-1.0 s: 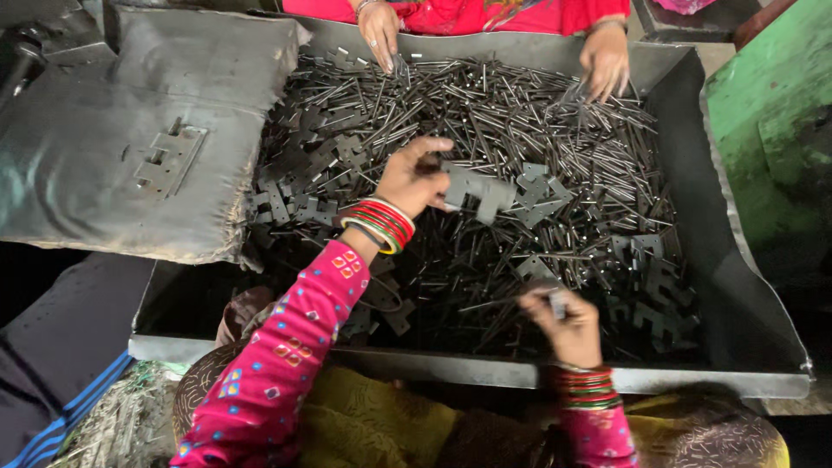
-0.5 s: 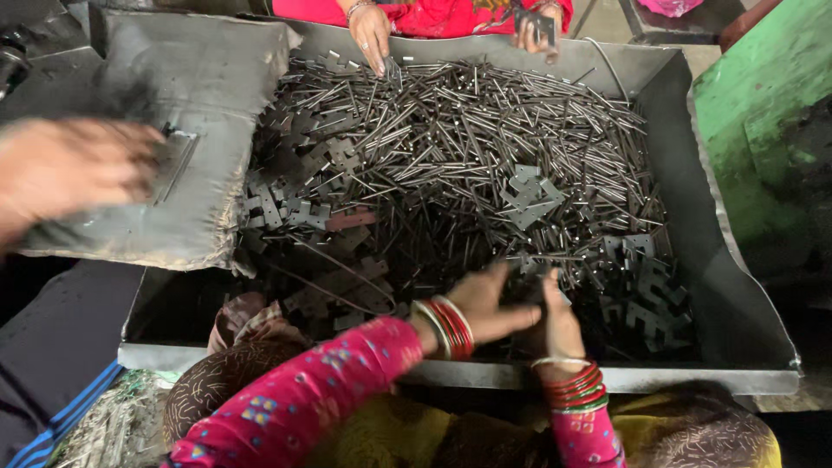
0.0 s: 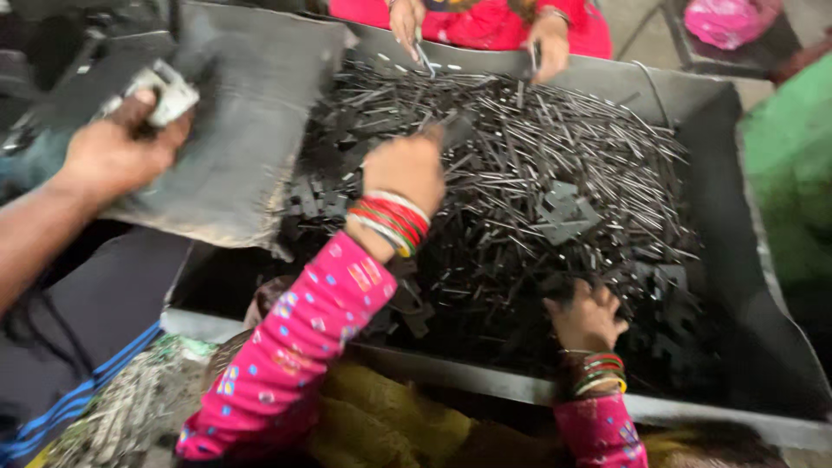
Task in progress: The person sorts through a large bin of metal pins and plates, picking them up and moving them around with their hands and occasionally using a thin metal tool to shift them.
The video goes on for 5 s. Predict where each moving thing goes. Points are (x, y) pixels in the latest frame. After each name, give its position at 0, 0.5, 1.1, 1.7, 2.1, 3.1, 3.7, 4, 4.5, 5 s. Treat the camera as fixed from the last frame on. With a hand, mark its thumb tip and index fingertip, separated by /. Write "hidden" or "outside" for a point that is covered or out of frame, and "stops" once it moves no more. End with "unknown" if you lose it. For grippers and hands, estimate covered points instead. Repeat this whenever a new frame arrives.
U-shaped metal wire tool: (384, 277) (384, 277) (384, 277) (384, 277) (384, 277) (384, 277) hidden hidden hidden (565, 252)
notched steel hinge plate: (451, 133) (332, 129) (200, 124) hidden hidden hidden hidden hidden hidden hidden
notched steel hinge plate: (572, 289) (582, 293) (666, 320) (558, 286) (604, 321) (253, 84) (229, 134) hidden hidden hidden
notched steel hinge plate: hidden hidden hidden (384, 203) (441, 213) (253, 84) (229, 134) hidden hidden hidden
left hand: (424, 160)/(426, 144) (263, 104)/(242, 88) (408, 220)/(401, 211) (395, 216)/(392, 212) (442, 205)/(429, 202) (253, 108)/(254, 109) (433, 188)/(423, 165) (447, 220)/(443, 194) (451, 212)/(445, 191) (504, 239)/(494, 231)
right hand: (546, 305)/(580, 282) (546, 306)/(575, 286) (686, 302)/(665, 292) (534, 296)/(551, 288) (615, 302)/(604, 296) (520, 312)/(518, 302) (429, 310)/(432, 307) (407, 285)/(412, 291) (388, 267)/(391, 260) (580, 241)/(569, 243)

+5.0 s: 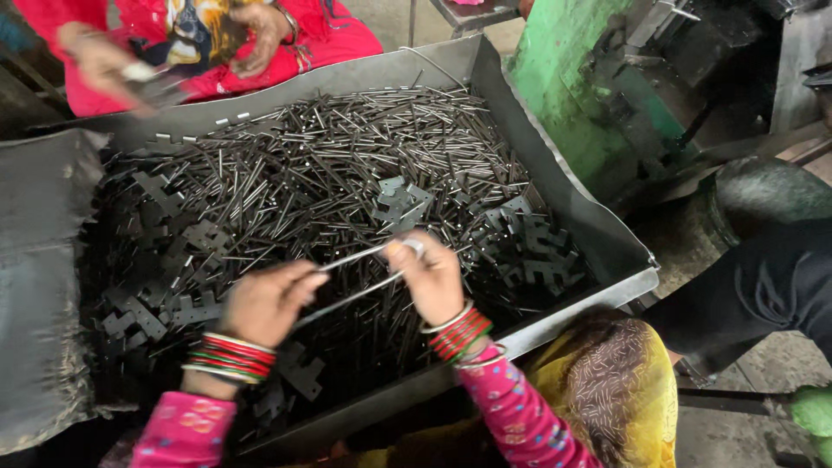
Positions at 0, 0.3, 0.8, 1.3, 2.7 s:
U-shaped metal wire tool: (351, 277) (460, 259) (538, 223) (523, 233) (534, 142)
pile of dark hinge plates: (536, 244) (536, 244) (536, 244) (536, 244) (515, 173)
left hand: (323, 280)/(316, 274) (429, 295)/(422, 287) (429, 343)/(408, 295) (458, 373)/(419, 314) (459, 374)/(423, 315)
right hand: (382, 248)/(378, 253) (467, 208)/(480, 213) (547, 174)/(547, 185) (495, 189)/(512, 186) (556, 112)/(572, 117)

